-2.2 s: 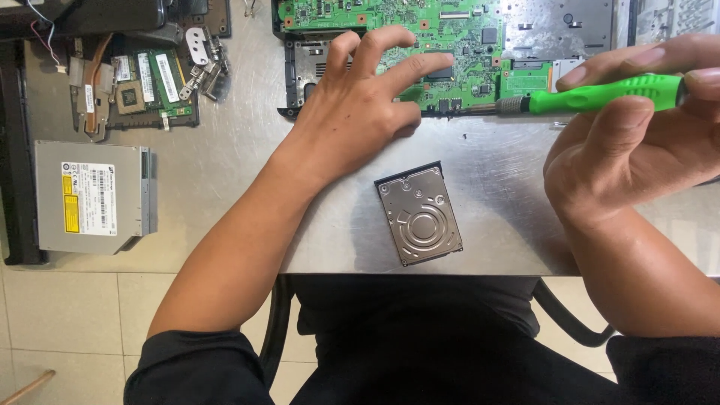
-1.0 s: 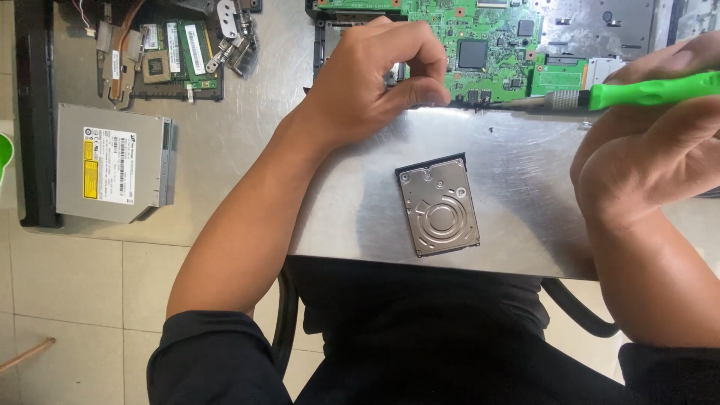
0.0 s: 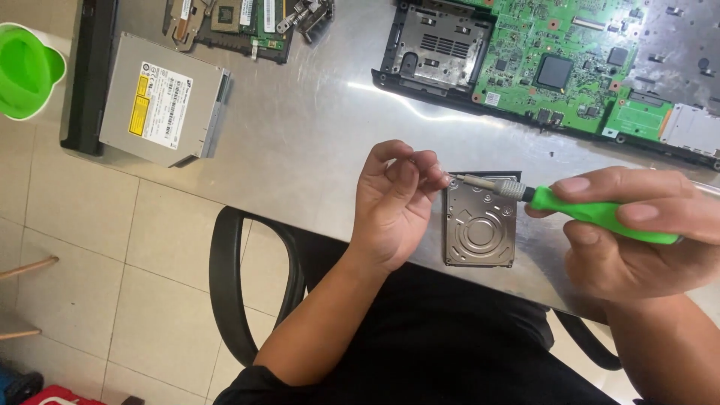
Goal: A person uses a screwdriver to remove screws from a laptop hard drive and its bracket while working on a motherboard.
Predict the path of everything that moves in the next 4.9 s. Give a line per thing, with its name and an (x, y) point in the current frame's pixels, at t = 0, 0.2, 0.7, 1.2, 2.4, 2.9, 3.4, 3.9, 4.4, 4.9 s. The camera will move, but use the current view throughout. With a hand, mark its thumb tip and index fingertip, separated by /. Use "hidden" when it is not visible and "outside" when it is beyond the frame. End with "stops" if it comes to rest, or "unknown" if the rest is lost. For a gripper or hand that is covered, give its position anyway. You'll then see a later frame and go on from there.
green-handled screwdriver: (565, 205) (540, 201) (532, 199) (544, 198) (533, 199) (549, 211) (534, 214) (562, 182) (571, 194) (545, 212)
tiny dark screw: (446, 173) (432, 170) (431, 169) (439, 177) hidden hidden hidden hidden hidden hidden
left hand: (411, 170)/(406, 153) (424, 170)/(423, 160) (426, 174)/(430, 168) (435, 179)/(433, 171) (479, 176)/(493, 140) (482, 185)/(486, 160) (460, 185)/(451, 133) (477, 194)/(449, 156) (464, 179)/(447, 162) (459, 179)/(449, 154)
right hand: (582, 222)/(632, 214) (553, 220)/(592, 212) (544, 217)/(577, 209) (555, 212)/(607, 193) (506, 210)/(526, 181) (519, 233)/(557, 175) (498, 222)/(511, 198) (545, 198)/(546, 167) (547, 214)/(550, 176) (499, 228)/(519, 198)

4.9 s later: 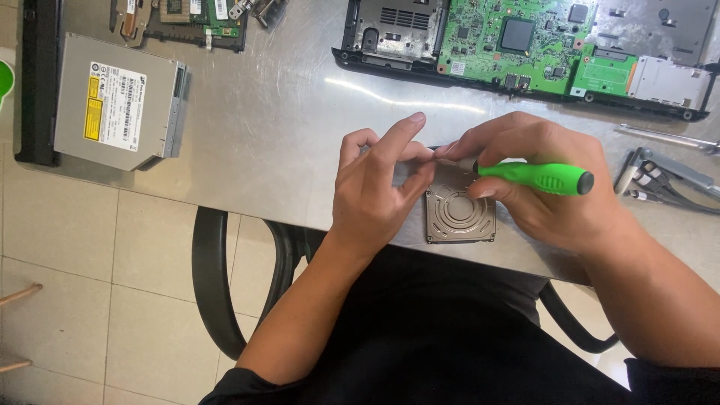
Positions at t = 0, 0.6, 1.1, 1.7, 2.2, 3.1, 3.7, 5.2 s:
green-handled screwdriver: (514, 172) (511, 147) (512, 149) (501, 155) (490, 160) (442, 134) (443, 130) (478, 164)
left hand: (431, 153)/(415, 125) (432, 148)/(417, 129) (429, 150)/(416, 130) (442, 161)/(414, 113) (419, 160)/(411, 112) (399, 158)/(403, 126) (425, 159)/(439, 147) (450, 220)/(435, 147)
right hand: (471, 194)/(488, 162) (475, 162)/(488, 136) (474, 169)/(488, 137) (462, 176)/(467, 150) (453, 183)/(458, 154) (402, 172)/(459, 139) (400, 157)/(458, 147) (449, 180)/(483, 149)

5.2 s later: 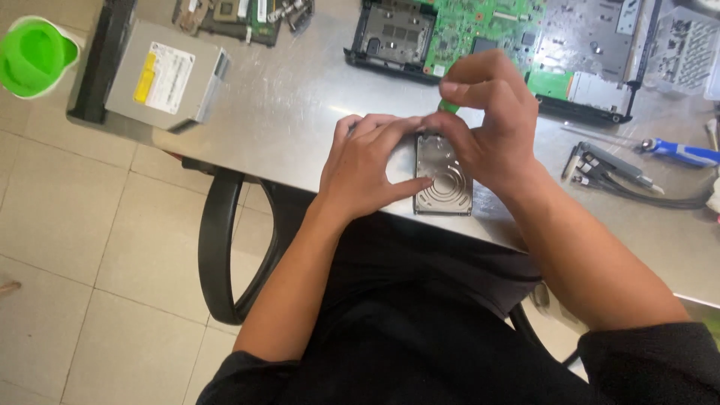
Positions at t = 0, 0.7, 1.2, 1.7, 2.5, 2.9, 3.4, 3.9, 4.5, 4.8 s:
green-handled screwdriver: (448, 105) (439, 102) (455, 103) (440, 103) (443, 104) (521, 76) (615, 60) (634, 66) (651, 93) (640, 106)
silver laptop hard drive with black bracket: (444, 173) (444, 173) (444, 173) (444, 173) (444, 173) (441, 170) (439, 140) stops
tiny dark screw: hidden hidden hidden hidden hidden (493, 113) (493, 113) (497, 118) (504, 125) (510, 134)
left hand: (431, 183)/(421, 122) (431, 182)/(422, 117) (432, 182)/(423, 118) (433, 179)/(424, 119) (434, 181)/(420, 121) (433, 176)/(428, 134) (443, 150)/(395, 138) (492, 118)/(482, 117) (499, 126)/(491, 123) (501, 146)/(489, 117)
right hand: (427, 118)/(451, 93) (455, 89)/(448, 84) (440, 122)/(465, 93) (436, 102)/(458, 100) (426, 112)/(455, 96) (535, 81)/(591, 51) (646, 43)/(689, 29) (672, 46)/(713, 37) (712, 83)/outside (709, 108)/outside

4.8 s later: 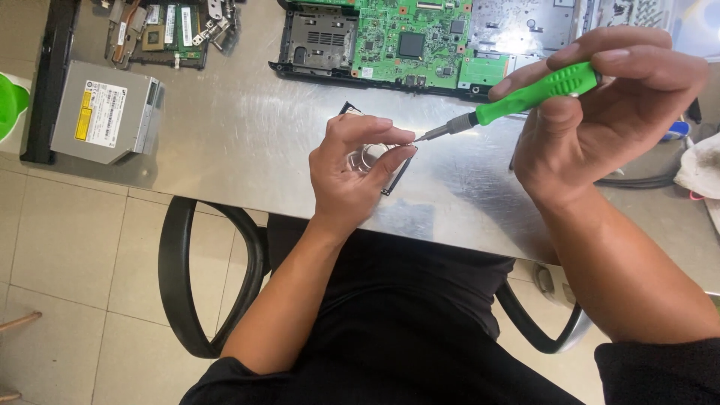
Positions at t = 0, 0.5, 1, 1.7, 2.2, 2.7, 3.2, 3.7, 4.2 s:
green-handled screwdriver: (506, 107) (496, 109) (472, 114) (448, 101) (448, 99) (463, 97) (449, 114) (436, 128) (433, 128)
left hand: (414, 152)/(386, 127) (408, 145)/(384, 133) (403, 140)/(387, 131) (386, 133)/(370, 122) (396, 130)/(368, 114) (416, 177)/(400, 150) (406, 173)/(391, 167) (404, 170)/(394, 164) (404, 170)/(406, 151)
right hand: (565, 104)/(607, 64) (544, 115)/(592, 77) (496, 118)/(553, 76) (431, 106)/(429, 102) (440, 93)/(429, 102) (436, 113)/(434, 104) (419, 129)/(421, 129) (407, 145)/(417, 132) (407, 143)/(417, 133)

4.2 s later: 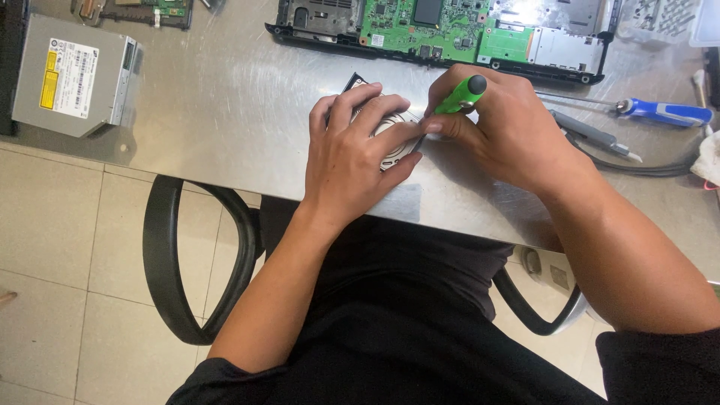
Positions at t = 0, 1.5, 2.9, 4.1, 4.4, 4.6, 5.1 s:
green-handled screwdriver: (453, 102) (454, 88) (445, 81) (458, 89) (449, 70) (448, 71) (449, 91)
left hand: (417, 149)/(420, 128) (416, 148)/(413, 137) (412, 141)/(410, 123) (414, 142)/(415, 126) (416, 138)/(416, 129) (410, 131)/(415, 129) (413, 134)/(421, 124)
right hand: (424, 118)/(434, 108) (438, 97)/(473, 73) (437, 95)/(475, 60) (438, 101)/(499, 60) (471, 60)/(460, 37) (460, 74)/(470, 35) (446, 111)/(466, 73)

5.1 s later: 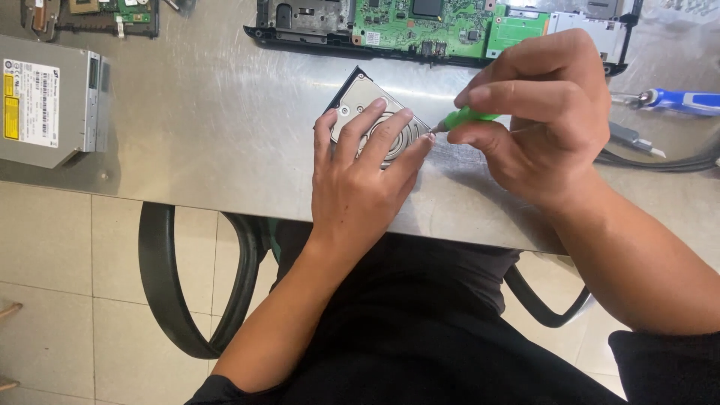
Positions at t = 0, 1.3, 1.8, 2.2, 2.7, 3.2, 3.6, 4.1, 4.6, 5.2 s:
green-handled screwdriver: (464, 116) (476, 117) (464, 108) (466, 117) (457, 109) (473, 111) (464, 107) (572, 45) (569, 30) (561, 36)
left hand: (418, 146)/(427, 137) (418, 149)/(427, 141) (414, 151)/(426, 140) (417, 151)/(416, 142) (419, 151)/(410, 150) (417, 152)/(411, 148) (416, 153)/(413, 147) (431, 125)/(415, 124) (414, 63)/(416, 92) (444, 100)/(438, 109)
right hand: (461, 139)/(482, 93) (471, 147)/(511, 101) (462, 107)/(498, 110) (449, 136)/(497, 112) (483, 104)/(484, 93) (458, 126)/(508, 101) (464, 117)/(499, 94) (621, 35)/(670, 9) outside outside

